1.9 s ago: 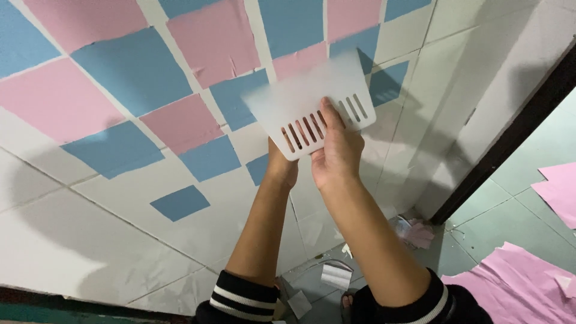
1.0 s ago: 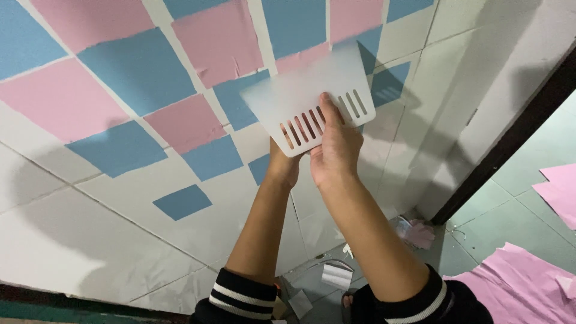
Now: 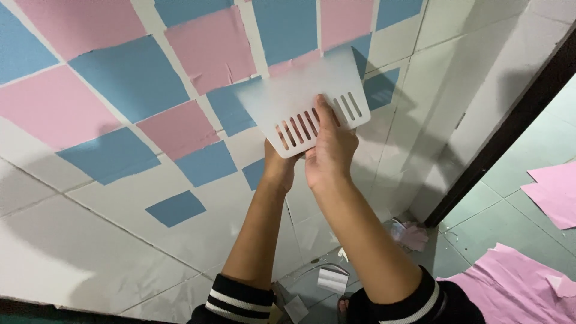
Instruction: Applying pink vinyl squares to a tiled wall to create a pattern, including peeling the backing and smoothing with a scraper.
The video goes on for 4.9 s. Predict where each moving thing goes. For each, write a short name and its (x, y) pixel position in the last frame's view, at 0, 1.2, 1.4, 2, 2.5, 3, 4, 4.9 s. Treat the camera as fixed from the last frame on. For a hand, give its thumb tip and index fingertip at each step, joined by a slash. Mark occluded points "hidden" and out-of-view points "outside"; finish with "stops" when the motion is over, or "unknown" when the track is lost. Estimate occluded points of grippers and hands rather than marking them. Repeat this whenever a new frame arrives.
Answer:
white slotted plastic scraper: (304, 101) (300, 98) (303, 107) (310, 125) (311, 126) (302, 104) (306, 127) (305, 129)
left hand: (313, 126)/(314, 123) (312, 129)/(316, 126) (311, 129)/(316, 127) (308, 131)/(314, 130) (304, 132)/(312, 130) (307, 132)/(315, 131) (304, 139)/(315, 140) (308, 141)/(320, 143)
right hand: (317, 94)/(320, 103) (315, 92)/(315, 102) (316, 102)/(316, 113) (321, 119)/(322, 128) (322, 122)/(325, 132) (317, 97)/(318, 110) (318, 125)/(319, 138) (317, 127)/(319, 140)

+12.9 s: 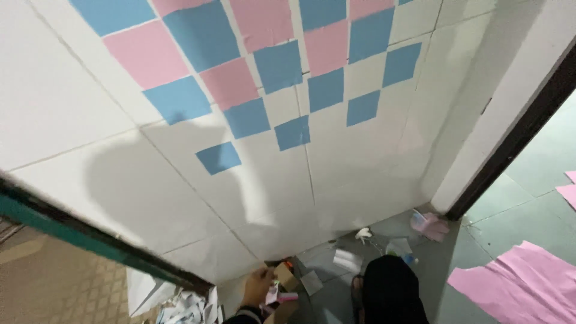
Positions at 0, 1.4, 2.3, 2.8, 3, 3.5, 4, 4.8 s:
small pink vinyl square: hidden (270, 181) (273, 216) outside outside outside outside outside
left hand: (272, 269)/(275, 275) (263, 199)/(264, 191) (263, 213)/(263, 216) outside outside outside outside outside
right hand: outside/(303, 313) (334, 131)/(336, 116) outside outside outside outside outside outside

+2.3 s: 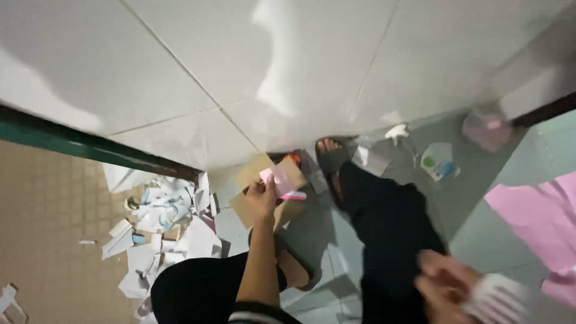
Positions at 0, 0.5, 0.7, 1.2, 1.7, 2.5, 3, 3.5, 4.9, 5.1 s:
white slotted plastic scraper: (495, 301) outside outside hidden hidden hidden outside outside outside outside
small pink vinyl square: (277, 181) (364, 302) outside outside outside outside outside outside outside outside
left hand: (269, 176)/(268, 182) (341, 286)/(325, 252) outside outside outside outside outside outside outside outside
right hand: (445, 265)/(436, 279) (406, 308)/outside outside outside outside outside outside outside outside outside

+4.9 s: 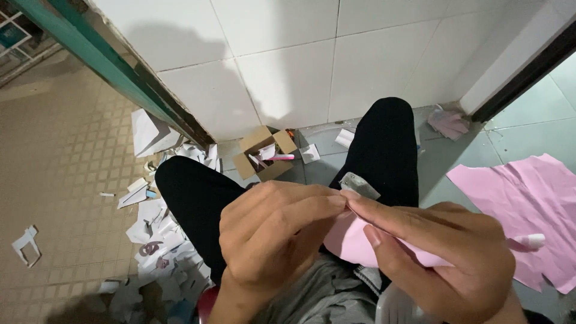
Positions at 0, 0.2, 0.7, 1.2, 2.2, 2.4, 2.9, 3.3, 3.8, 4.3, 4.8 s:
white slotted plastic scraper: (401, 307) (399, 305) (397, 301) (402, 300) (407, 304) (407, 306) (406, 303) (404, 301) (409, 302) stops
small pink vinyl square: (371, 241) (369, 239) (375, 234) (376, 234) (379, 239) (378, 241) (381, 237) (381, 236) (384, 236) stops
left hand: (345, 205)/(341, 200) (343, 205)/(339, 201) (344, 200)/(337, 210) (337, 206)/(346, 207) (344, 213)/(347, 214) (332, 220)/(346, 213) (343, 217)/(349, 211) (343, 207)/(348, 209) (344, 204)/(344, 212) (346, 195)/(347, 213) (354, 204)/(348, 210)
right hand: (374, 225)/(361, 195) (377, 224)/(362, 196) (381, 223)/(361, 206) (383, 224)/(361, 203) (381, 224)/(364, 203) (381, 226)/(362, 201) (383, 223)/(363, 199) (387, 221)/(365, 206) (397, 219)/(370, 212) (395, 219)/(367, 206) (395, 220)/(371, 206)

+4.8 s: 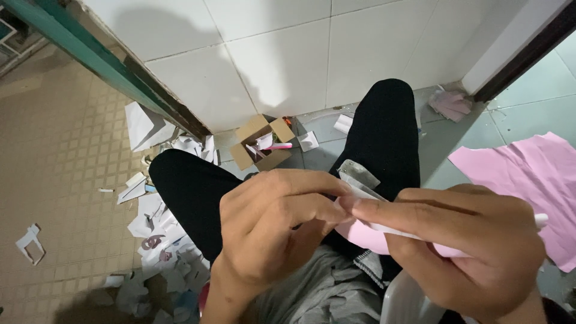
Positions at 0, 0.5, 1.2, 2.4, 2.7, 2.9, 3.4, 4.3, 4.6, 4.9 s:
white slotted plastic scraper: (410, 302) (398, 297) (405, 299) (444, 306) (441, 308) (442, 308) (427, 300) stops
small pink vinyl square: (381, 233) (380, 227) (381, 228) (390, 252) (386, 251) (386, 250) (379, 239) stops
left hand: (344, 201)/(338, 208) (332, 196)/(330, 214) (334, 207)/(314, 221) (369, 215)/(346, 219) (363, 209)/(340, 220) (357, 212)/(340, 215) (352, 200)/(334, 210) (348, 196)/(331, 217) (356, 200)/(330, 206) (356, 200)/(332, 206)
right hand: (392, 214)/(365, 201) (381, 214)/(361, 209) (390, 213)/(358, 205) (384, 224)/(365, 191) (378, 220)/(360, 186) (375, 219)/(360, 184) (372, 209)/(359, 180) stops

